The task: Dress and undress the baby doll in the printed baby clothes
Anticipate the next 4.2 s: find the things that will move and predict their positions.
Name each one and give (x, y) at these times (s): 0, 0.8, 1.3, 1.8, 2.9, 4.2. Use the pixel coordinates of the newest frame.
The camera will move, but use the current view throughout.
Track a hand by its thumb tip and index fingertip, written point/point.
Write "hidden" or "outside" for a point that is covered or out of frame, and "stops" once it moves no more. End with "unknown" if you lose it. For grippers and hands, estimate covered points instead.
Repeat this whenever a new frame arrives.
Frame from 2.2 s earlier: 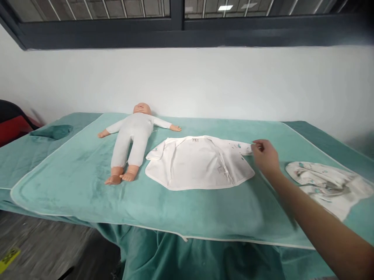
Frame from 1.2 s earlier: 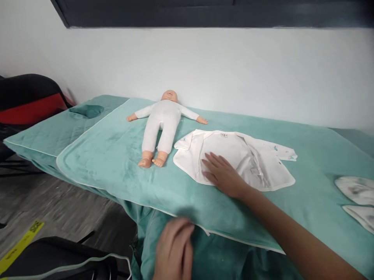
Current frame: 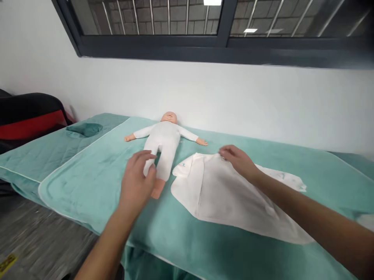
baby doll: (164, 138) (172, 140) (249, 181) (243, 187) (248, 181) (247, 186)
printed baby shirt: (231, 194) (231, 194) (231, 194) (231, 194) (204, 190) (221, 163)
left hand: (153, 168)/(156, 162) (157, 143)/(164, 143) (240, 198)/(232, 179) (209, 185)/(212, 181) (183, 164)/(185, 167) (256, 156)/(259, 161)
right hand: (222, 152)/(220, 153) (177, 115)/(179, 120) (240, 143)/(236, 143) (205, 160)/(205, 154) (200, 168)/(204, 164) (265, 169)/(264, 172)

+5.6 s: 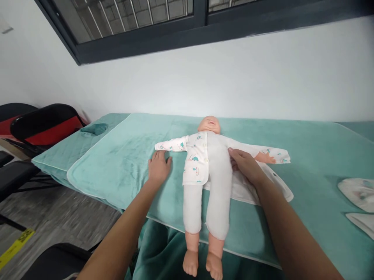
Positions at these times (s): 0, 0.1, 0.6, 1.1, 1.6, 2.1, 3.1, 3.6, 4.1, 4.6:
baby doll: (212, 167) (212, 167) (212, 167) (212, 167) (212, 167) (212, 167) (208, 154) (195, 144) (194, 148) (201, 147)
printed baby shirt: (197, 158) (197, 158) (192, 157) (194, 158) (195, 158) (194, 158) (238, 177) (234, 174) (245, 171) (242, 170)
left hand: (169, 158)/(167, 152) (169, 155)/(167, 150) (161, 150)/(158, 147) (155, 152)/(157, 147) (155, 148)/(156, 146) (151, 150)/(154, 149) (250, 155)/(255, 151) (232, 145)/(238, 143) (238, 141)/(237, 138) (248, 148)/(253, 146)
right hand: (229, 150)/(230, 160) (227, 152)/(230, 160) (225, 159)/(226, 156) (226, 156)/(227, 158) (225, 156)/(227, 159) (227, 156)/(228, 160) (282, 170)/(280, 163) (272, 158)/(271, 167) (298, 159)/(282, 156) (280, 181)/(267, 159)

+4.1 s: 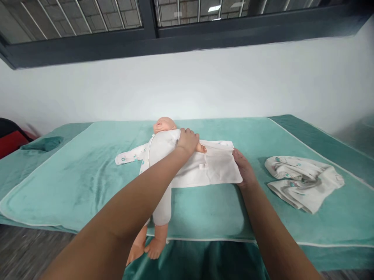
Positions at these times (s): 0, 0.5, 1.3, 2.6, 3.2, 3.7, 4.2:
baby doll: (161, 154) (166, 152) (169, 166) stops
printed baby shirt: (202, 167) (198, 167) (175, 158) (153, 160) (157, 162) (166, 161) (169, 161)
left hand: (195, 142)/(194, 140) (202, 147)/(205, 145) (162, 143)/(162, 142) (139, 182)/(143, 177) (138, 191)/(142, 181) (150, 191)/(148, 175) (141, 185)/(149, 174)
right hand: (231, 151)/(223, 150) (219, 171)/(212, 155) (213, 175)/(206, 163) (159, 176)/(158, 166) (173, 195)/(166, 182) (187, 191)/(186, 185) (199, 186)/(200, 184)

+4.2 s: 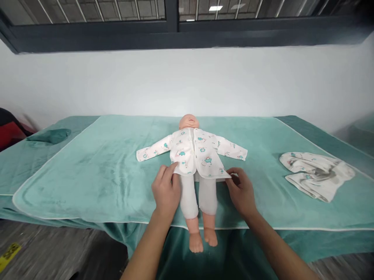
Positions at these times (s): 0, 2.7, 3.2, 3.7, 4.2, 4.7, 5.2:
baby doll: (195, 159) (197, 139) (208, 149) stops
printed baby shirt: (196, 152) (197, 132) (206, 139) stops
printed baby pants: (317, 174) (317, 174) (317, 174) (317, 174) (311, 168) (263, 178) (207, 185)
left hand: (172, 174)/(178, 164) (185, 139)/(182, 134) (180, 151)/(182, 150) (189, 197)/(188, 173) (205, 195)/(204, 176) (203, 195)/(198, 175) (169, 171)/(170, 154)
right hand: (225, 176)/(225, 174) (212, 141)/(208, 134) (220, 157)/(216, 150) (301, 181)/(306, 173) (292, 161)/(292, 162) (261, 156)/(270, 164) (225, 147)/(218, 152)

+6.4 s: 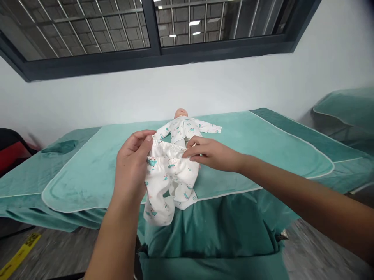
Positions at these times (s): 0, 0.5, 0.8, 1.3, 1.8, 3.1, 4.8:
printed baby pants: (169, 179) (189, 180) (190, 176) (197, 178) (181, 180) (184, 197) (195, 160)
left hand: (155, 138)/(156, 134) (182, 153)/(181, 148) (184, 157)/(187, 147) (200, 163)/(193, 158) (181, 151)/(177, 163) (186, 182)/(186, 177) (192, 143)/(194, 139)
right hand: (194, 159)/(184, 160) (196, 149)/(191, 151) (197, 151)/(199, 149) (194, 146)/(199, 151) (188, 167)/(191, 167) (194, 191)/(185, 192) (204, 148)/(205, 148)

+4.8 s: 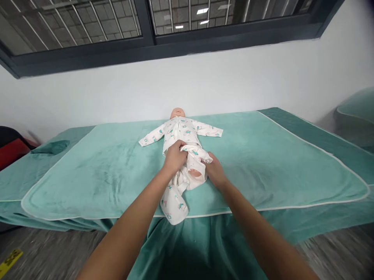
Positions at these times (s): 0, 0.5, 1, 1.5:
printed baby pants: (184, 177) (183, 172) (179, 168) (178, 161)
left hand: (183, 153)/(187, 149) (183, 150)/(182, 149) (175, 141)/(169, 146) (175, 140)/(170, 143)
right hand: (199, 159)/(201, 158) (202, 155)/(201, 152) (171, 151)/(174, 150) (176, 140)/(176, 142)

